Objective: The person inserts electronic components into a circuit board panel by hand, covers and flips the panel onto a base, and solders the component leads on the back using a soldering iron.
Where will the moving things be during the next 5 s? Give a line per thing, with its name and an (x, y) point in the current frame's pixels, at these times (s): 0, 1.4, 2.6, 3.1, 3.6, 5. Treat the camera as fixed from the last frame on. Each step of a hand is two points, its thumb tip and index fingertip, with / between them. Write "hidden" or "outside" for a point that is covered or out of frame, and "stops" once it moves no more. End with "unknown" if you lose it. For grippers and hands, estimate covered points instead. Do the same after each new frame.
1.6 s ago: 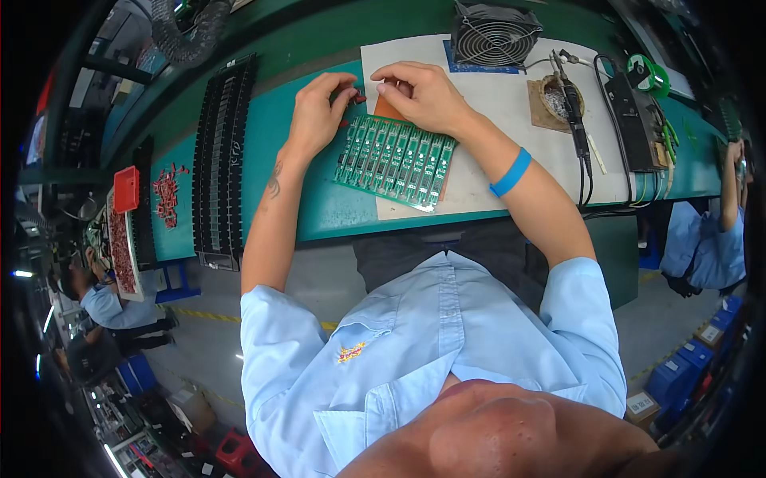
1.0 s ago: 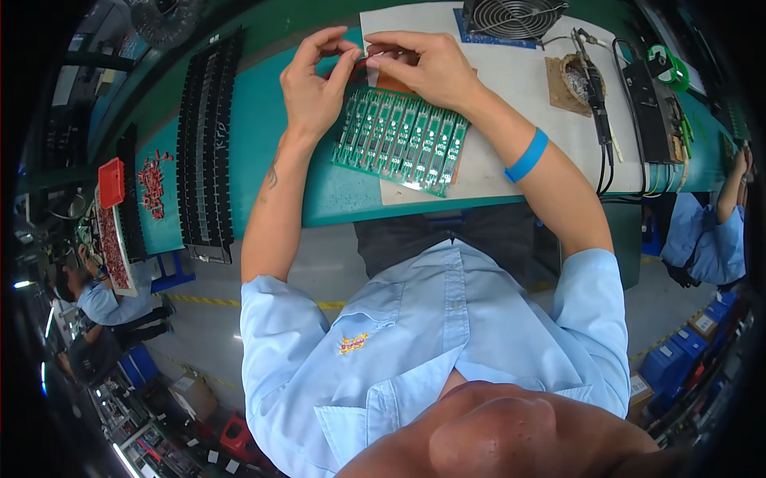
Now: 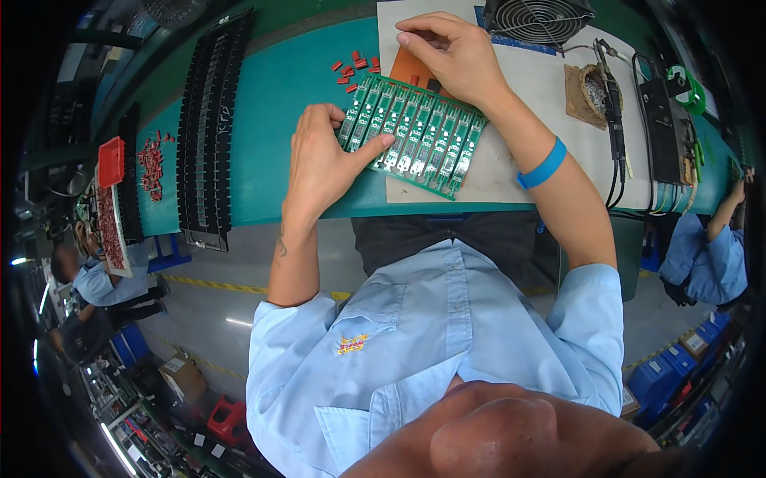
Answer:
green circuit board panel: (413, 135) (386, 142) hidden hidden (392, 141) (407, 145)
right hand: (402, 41)/(398, 28) (380, 108)/(371, 95) (380, 110)/(370, 100) (383, 110)/(370, 98) (383, 105)/(373, 95) (368, 110)/(359, 99)

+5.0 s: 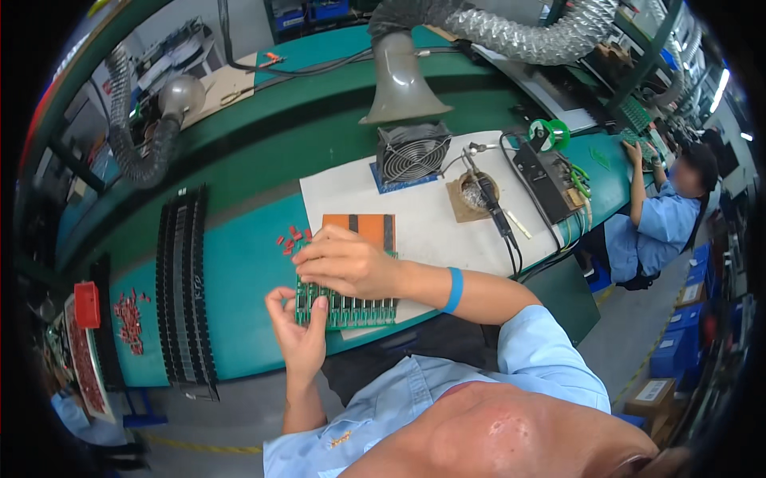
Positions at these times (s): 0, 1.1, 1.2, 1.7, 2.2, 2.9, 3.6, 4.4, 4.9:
green circuit board panel: (346, 293) (348, 309) (346, 311) (347, 318) (341, 314) (328, 294) stops
small red capacitor: hidden hidden hidden (319, 284) (310, 276) (294, 268) stops
small red capacitor: hidden hidden hidden (340, 245) (334, 248) (325, 253) hidden hidden hidden
left hand: (321, 302)/(296, 290) (313, 317)/(292, 294) (310, 321)/(289, 295) (318, 319)/(306, 295) (307, 309)/(298, 288) stops
right hand: (312, 273)/(305, 267) (313, 282)/(309, 276) (309, 282)/(307, 277) (349, 225)/(346, 224) (346, 236)/(341, 225) (335, 253)/(317, 248) (327, 266)/(306, 259) (313, 275)/(304, 272) (312, 277)/(303, 274)

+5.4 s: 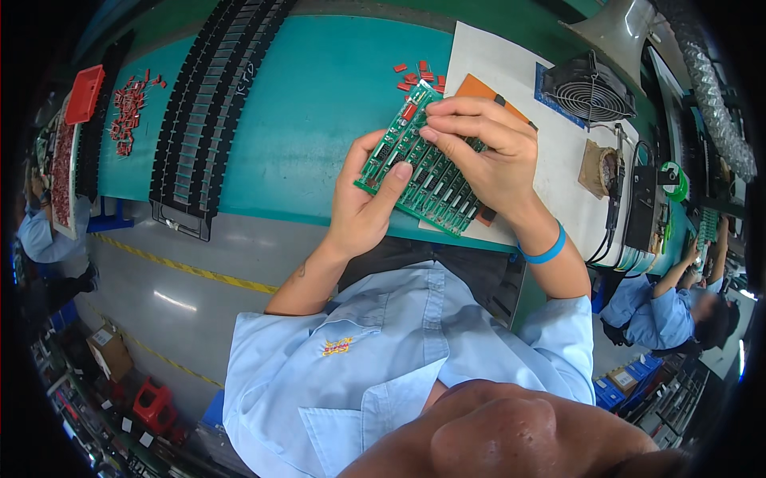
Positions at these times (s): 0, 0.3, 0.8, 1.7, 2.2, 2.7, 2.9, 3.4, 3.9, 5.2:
green circuit board panel: (427, 162) (426, 163) (428, 163) (397, 173) (400, 163) (403, 163) (402, 159) (401, 158) (403, 155) (425, 156)
small red capacitor: (407, 110) (406, 110) (408, 111) (368, 106) (366, 102) (364, 102) (362, 100) (362, 100) (362, 97) (395, 103)
small red capacitor: hidden hidden (423, 126) (376, 117) (373, 112) (371, 112) (369, 111) (369, 109) (370, 107) (409, 113)
small red capacitor: hidden hidden hidden hidden hidden hidden hidden (470, 85) (471, 82) (458, 127)
right hand: (430, 138)/(427, 125) (422, 141)/(419, 129) (434, 122)/(438, 90) (426, 93)/(426, 86) (460, 93)/(460, 90) (466, 97)/(465, 78) (465, 98)/(466, 79) (464, 101)/(466, 84) (466, 97)/(467, 78) (449, 138)/(450, 117)

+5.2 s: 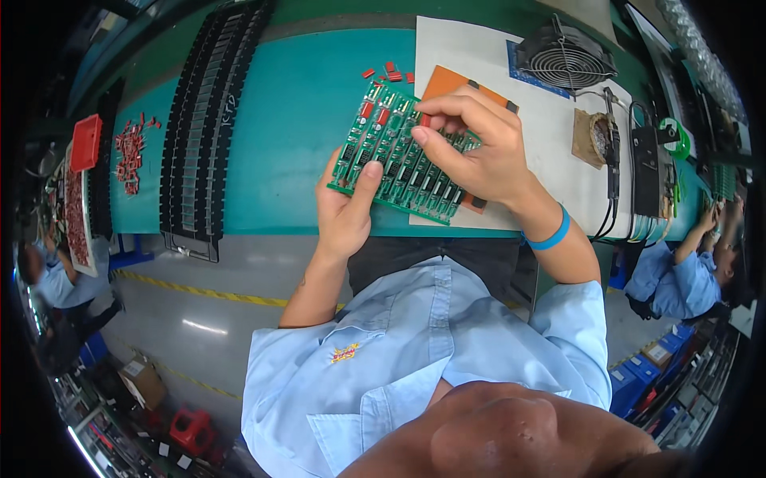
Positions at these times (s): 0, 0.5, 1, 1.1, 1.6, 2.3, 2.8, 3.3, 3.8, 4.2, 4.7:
small red capacitor: (425, 121) (417, 122) (415, 122) (415, 124) (416, 123) (415, 122) (415, 125) (406, 131) (397, 127) (395, 124) (391, 119)
small red capacitor: hidden hidden hidden hidden hidden hidden hidden hidden (408, 79) (406, 76) (418, 126)
right hand: (419, 133)/(415, 112) (416, 133)/(411, 114) (414, 137)/(410, 117) (414, 138)/(409, 118) (413, 137)/(412, 116) (413, 138)/(413, 118) (412, 137)/(415, 120) (414, 125)/(417, 98) (441, 86)/(443, 76) (415, 78)/(414, 67) (429, 121)/(423, 111)

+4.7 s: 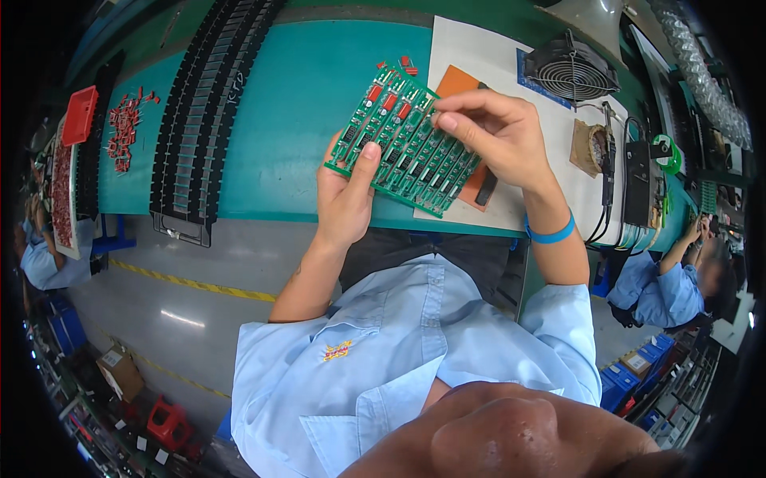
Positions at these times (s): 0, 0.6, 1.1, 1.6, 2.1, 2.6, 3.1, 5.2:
green circuit board panel: (405, 141) (403, 141) (402, 142) (404, 143) (405, 143) (404, 142) (407, 147) (390, 133)
small red capacitor: (375, 92) (374, 93) (374, 95) (377, 94) (380, 94) (377, 92) (373, 93) (353, 90)
small red capacitor: (390, 102) (390, 103) (390, 104) (392, 103) (394, 103) (392, 101) (386, 105) (370, 96)
small red capacitor: (405, 111) (405, 112) (405, 112) (406, 112) (407, 112) (407, 111) (400, 115) (386, 103)
small red capacitor: (434, 119) (423, 130) (422, 133) (424, 133) (427, 133) (420, 129) (414, 125) (401, 110)
small red capacitor: hidden hidden hidden hidden hidden hidden (404, 62) (414, 115)
right hand: (445, 116)/(439, 106) (433, 135)/(427, 121) (431, 138)/(427, 124) (431, 135)/(426, 122) (432, 130)/(426, 123) (426, 114)/(427, 104) (417, 72)/(414, 65) (419, 123)/(419, 117)

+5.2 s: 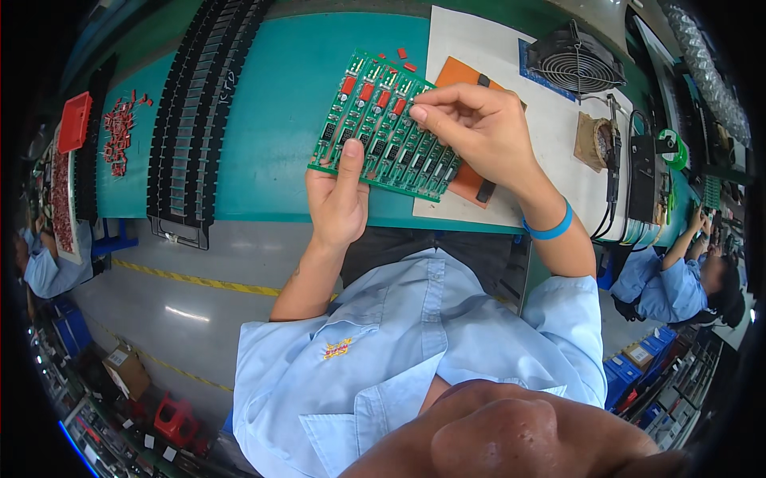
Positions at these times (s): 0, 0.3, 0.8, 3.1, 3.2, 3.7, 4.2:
small red capacitor: hidden (410, 67) (413, 61) hidden (426, 115) (420, 116) (425, 121)
left hand: (350, 146)/(359, 115) (345, 141)/(357, 113) (337, 137)/(351, 110) unknown
right hand: (418, 118)/(418, 112) (443, 83)/(442, 74) (424, 61)/(428, 58) unknown

